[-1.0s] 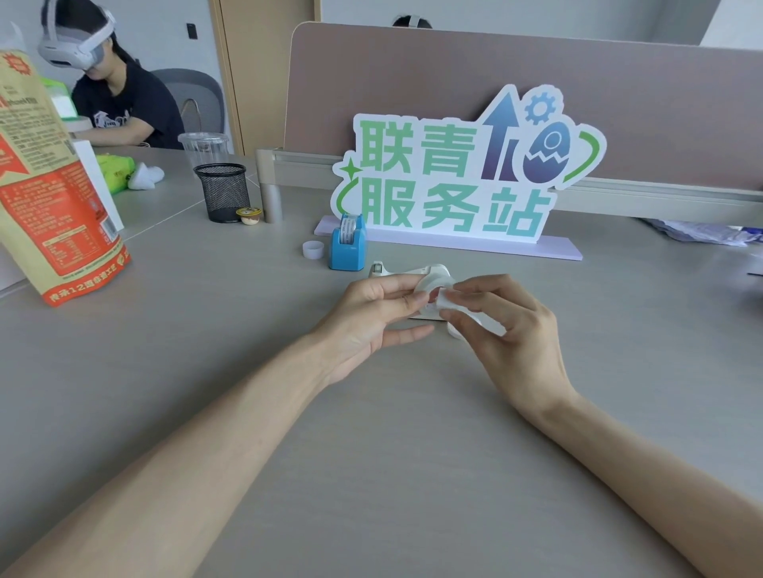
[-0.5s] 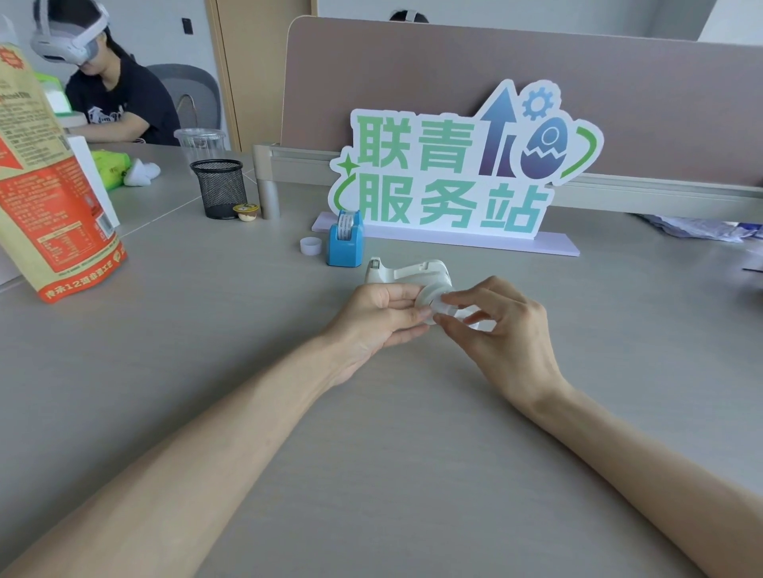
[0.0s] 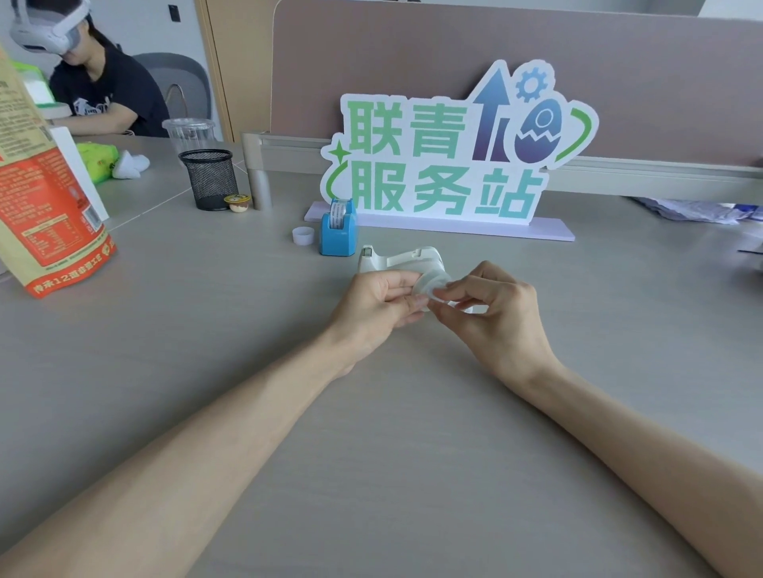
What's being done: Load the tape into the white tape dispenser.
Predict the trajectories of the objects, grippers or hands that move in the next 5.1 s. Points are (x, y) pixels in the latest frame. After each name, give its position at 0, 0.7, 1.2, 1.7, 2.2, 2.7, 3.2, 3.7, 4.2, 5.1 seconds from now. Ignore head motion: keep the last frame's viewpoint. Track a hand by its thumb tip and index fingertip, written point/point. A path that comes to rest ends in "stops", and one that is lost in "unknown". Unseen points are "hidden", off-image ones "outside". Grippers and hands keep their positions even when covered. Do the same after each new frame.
clear tape roll: (432, 286) (428, 278) (423, 289) (427, 286) (434, 288) (449, 280) (451, 277) (457, 272) (419, 228) (421, 252)
small white plastic spool hub: (438, 296) (428, 283) (421, 292) (426, 286) (435, 286) (454, 277) (454, 271) (446, 264) (420, 231) hidden
left hand: (426, 299)/(440, 287) (414, 282)/(429, 268) (419, 300)/(417, 282) (424, 293)/(425, 279) (450, 320)/(441, 257) (428, 282)/(432, 263) (433, 282)/(427, 270) (410, 271)/(418, 276) (391, 231)/(394, 231) (394, 246)/(394, 246)
right hand: (434, 303)/(436, 295) (428, 294)/(438, 265) (430, 300)/(430, 280) (435, 292)/(437, 274) (451, 281)/(433, 277) (450, 280)/(438, 288) (450, 273)/(432, 263) (443, 286)/(441, 261) (428, 225)/(426, 215) (436, 248)/(423, 235)

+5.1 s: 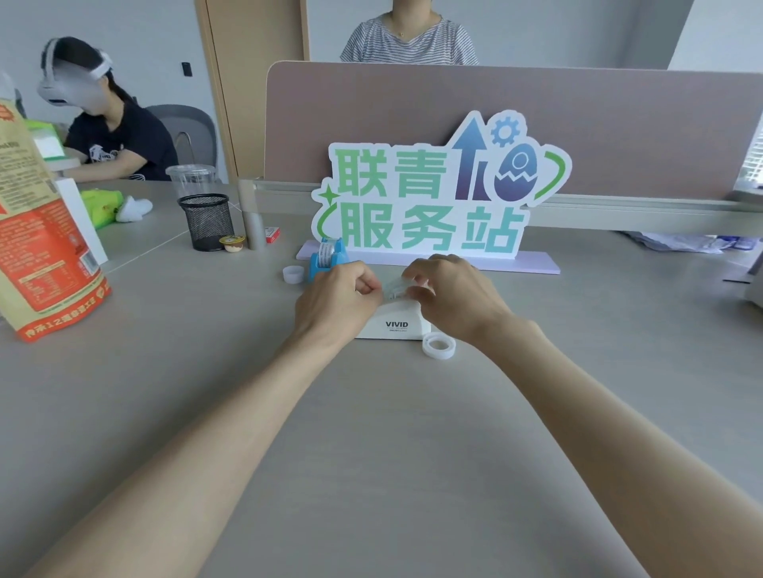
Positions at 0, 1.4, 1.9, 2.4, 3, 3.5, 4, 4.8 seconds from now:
clear tape roll: (403, 291) (394, 298) (394, 297) (394, 296) (394, 296) (397, 296) (390, 265) (393, 253)
white tape dispenser: (392, 318) (392, 318) (392, 318) (392, 318) (392, 318) (391, 311) (391, 287) (391, 272)
small white tape roll: (439, 346) (439, 346) (439, 346) (439, 346) (439, 346) (439, 346) (439, 346) (437, 330)
left hand: (376, 285)/(377, 285) (306, 281)/(305, 279) (301, 279)/(301, 277) (315, 304)/(317, 300) (331, 320)/(332, 322) (361, 312)/(350, 299) (392, 308)/(385, 286) (361, 315)/(364, 303)
right hand: (417, 286)/(405, 273) (388, 299)/(392, 266) (388, 301)/(390, 266) (389, 302)/(391, 269) (386, 302)/(392, 268) (385, 316)/(410, 270) (396, 287)/(402, 270) (433, 339)/(441, 303)

